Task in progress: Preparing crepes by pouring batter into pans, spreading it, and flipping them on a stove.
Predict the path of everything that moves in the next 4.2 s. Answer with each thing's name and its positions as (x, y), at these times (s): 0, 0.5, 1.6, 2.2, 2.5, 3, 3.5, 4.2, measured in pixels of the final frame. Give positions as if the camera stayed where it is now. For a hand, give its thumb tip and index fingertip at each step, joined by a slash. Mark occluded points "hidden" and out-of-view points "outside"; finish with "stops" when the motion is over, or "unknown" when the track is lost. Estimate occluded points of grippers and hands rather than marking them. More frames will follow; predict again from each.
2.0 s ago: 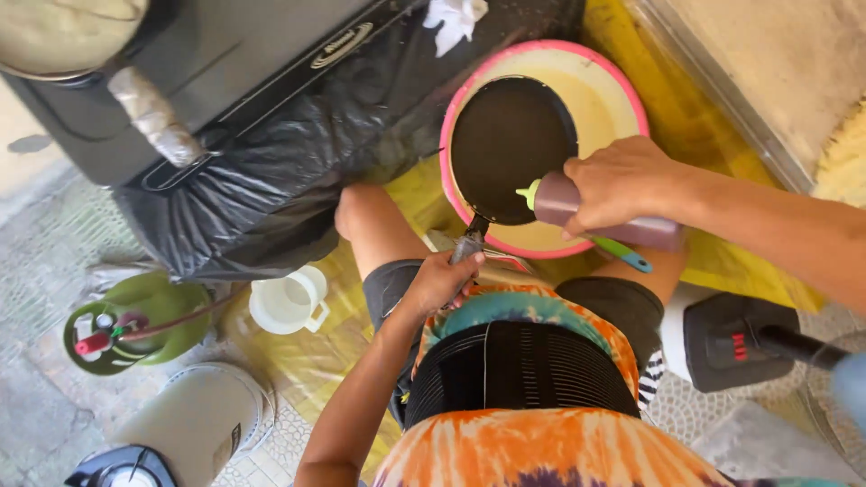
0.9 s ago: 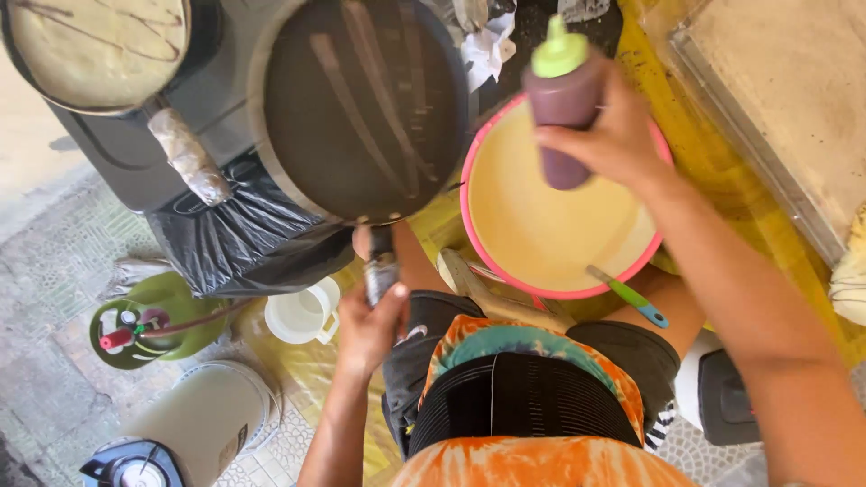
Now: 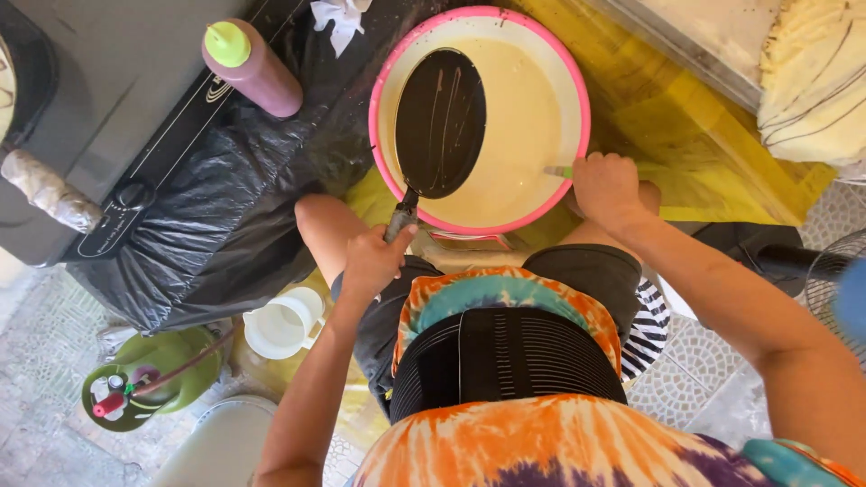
black frying pan with wrapped handle: (440, 123) (447, 80) (439, 36) (538, 119) (582, 106) (563, 94) (533, 99) (504, 120)
ladle with green handle: (560, 172) (611, 124) (590, 79) (601, 105) (693, 80) (722, 69) (564, 182) (560, 207)
left hand: (416, 234)/(400, 259) (403, 188)/(378, 202) (457, 199)/(463, 209) (492, 171)/(480, 208) (507, 218)/(494, 236) (487, 215)/(475, 232) (443, 194)/(402, 212) (430, 203)/(424, 213)
right hand: (588, 178)/(590, 176) (694, 161)/(681, 125) (700, 153)/(687, 109) (676, 173)/(677, 126) (733, 177)/(750, 128) (763, 173)/(788, 126) (612, 209)/(594, 193) (568, 218)/(574, 202)

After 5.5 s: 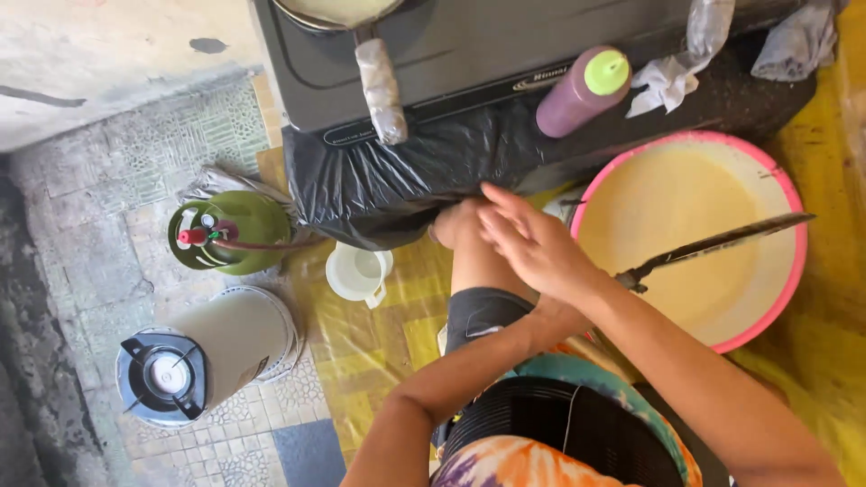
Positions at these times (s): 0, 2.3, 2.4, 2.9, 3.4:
black frying pan with wrapped handle: (731, 238) hidden hidden outside outside
black frying pan with wrapped handle: (338, 8) outside outside (593, 126) (445, 178)
squeeze bottle with green cap: (583, 92) (583, 92) (583, 92) (582, 102) (581, 112)
left hand: (536, 268)/(532, 236) (472, 226)/(492, 255) (558, 257)/(560, 276) (609, 359)/(608, 315) (442, 339)/(431, 330)
right hand: (490, 216)/(494, 185) outside outside (628, 315)/(582, 326) (537, 126)/(591, 97)

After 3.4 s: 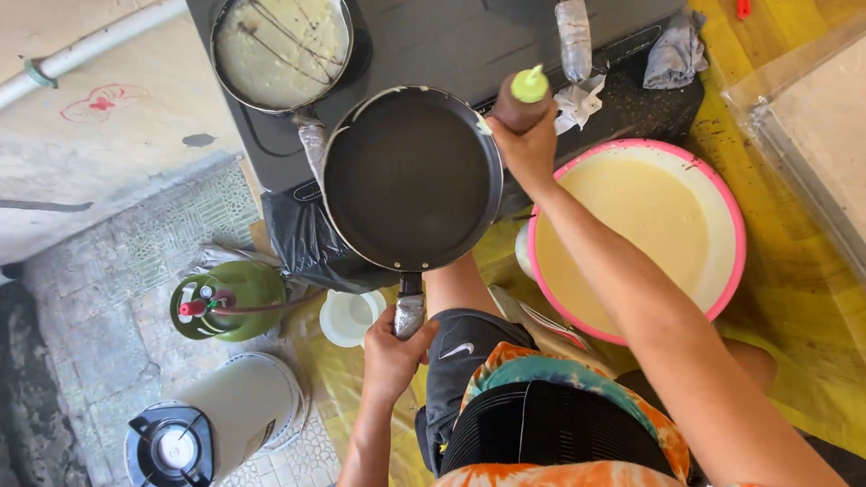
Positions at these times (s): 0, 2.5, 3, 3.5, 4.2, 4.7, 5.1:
black frying pan with wrapped handle: (411, 179) (597, 134) (768, 457) outside outside (787, 314) (511, 182)
squeeze bottle with green cap: (522, 103) (496, 129) stops
red silicone spatula: (743, 8) (865, 99) outside outside outside (843, 422) (766, 80)
left hand: (431, 326)/(421, 321) (567, 323)/(559, 316) (721, 482)/(703, 466) outside/(655, 466) outside (679, 422)/(669, 399) (507, 372)/(498, 361)
right hand: (491, 123)/(535, 91) (858, 178)/outside outside outside outside (826, 468)/(843, 449) (767, 143)/(782, 113)

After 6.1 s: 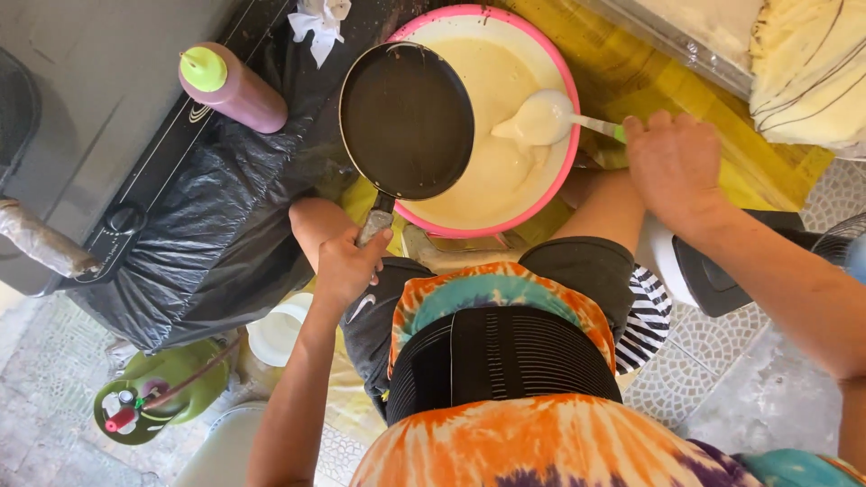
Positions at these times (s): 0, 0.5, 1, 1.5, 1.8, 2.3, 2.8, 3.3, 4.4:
black frying pan with wrapped handle: (406, 120) (452, 92) (434, 87) (472, 24) (534, 102) (557, 97) (503, 102) (499, 97) (439, 104)
ladle with green handle: (585, 123) (562, 120) (558, 55) (567, 88) (606, 94) (649, 72) (642, 96) (560, 181) (580, 214)
left hand: (387, 233)/(377, 258) (416, 180)/(410, 203) (402, 186)/(412, 208) (467, 166)/(470, 181) (483, 167)/(472, 198) (489, 221)/(483, 227) (449, 215)/(430, 218) (404, 205)/(377, 220) (414, 202)/(395, 207)
right hand: (642, 140)/(640, 128) (642, 162)/(636, 123) (640, 127)/(630, 81) (662, 162)/(650, 116) (663, 159)/(671, 117) (705, 157)/(718, 115) (686, 163)/(700, 132) (590, 202)/(589, 206) outside

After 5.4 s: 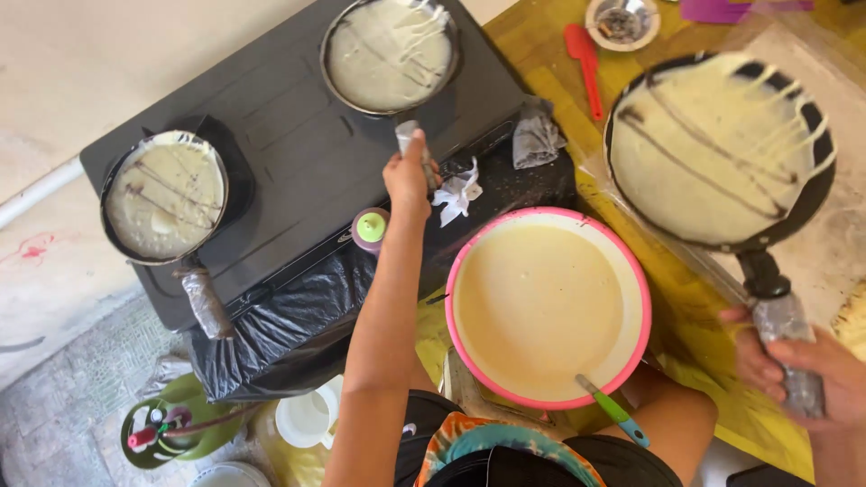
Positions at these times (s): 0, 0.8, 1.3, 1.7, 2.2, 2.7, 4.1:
black frying pan with wrapped handle: (390, 54) (424, 146) stops
black frying pan with wrapped handle: (717, 152) outside outside (477, 193) (250, 295) (524, 306) (403, 225)
squeeze bottle with green cap: (371, 230) (371, 230) (371, 230) (374, 233) (379, 237) (584, 342) hidden
left hand: (412, 137)/(422, 153) (428, 236)/(474, 264) (534, 336)/(545, 337) (580, 409)/(565, 359) (328, 440)/(322, 441) (477, 406)/(467, 411) (407, 384)/(394, 383)
right hand: (775, 344)/(724, 310) outside outside (587, 356)/(526, 362) (370, 252)/(407, 208) (562, 355)/(589, 304) (499, 302)/(511, 272)

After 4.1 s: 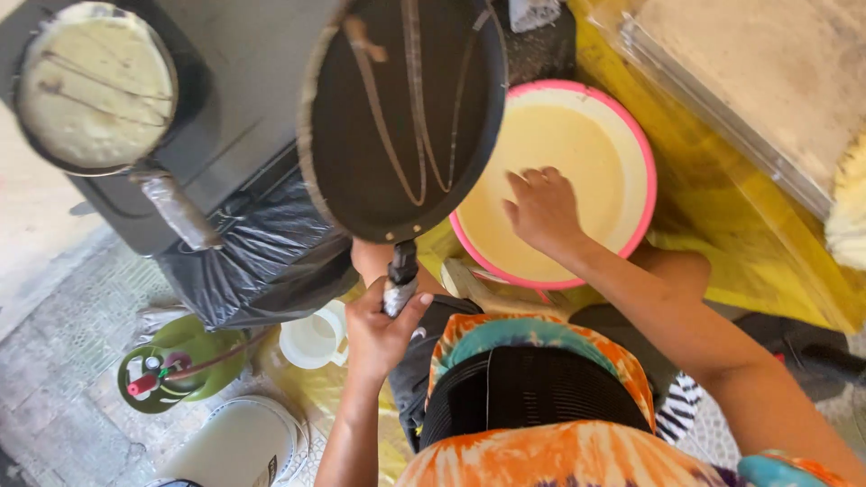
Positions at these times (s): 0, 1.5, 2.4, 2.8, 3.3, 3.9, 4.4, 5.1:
black frying pan with wrapped handle: (403, 111) (537, 147) (619, 157) (634, 200) (666, 188) (686, 173) (664, 165) (579, 147)
ladle with green handle: hidden (679, 177) (703, 185) (694, 207) (788, 207) (834, 205) (823, 238) (655, 239)
left hand: (427, 291)/(412, 291) (488, 215)/(486, 243) (547, 217)/(545, 249) (568, 269)/(548, 286) (586, 309)/(582, 313) (586, 305)/(574, 303) (571, 295)/(559, 298) (494, 231)/(463, 225)
right hand: (506, 208)/(516, 175) (740, 233)/(737, 205) (767, 265)/(771, 220) (741, 277)/(755, 238) (851, 291)/(854, 246) outside outside (682, 285)/(674, 262)

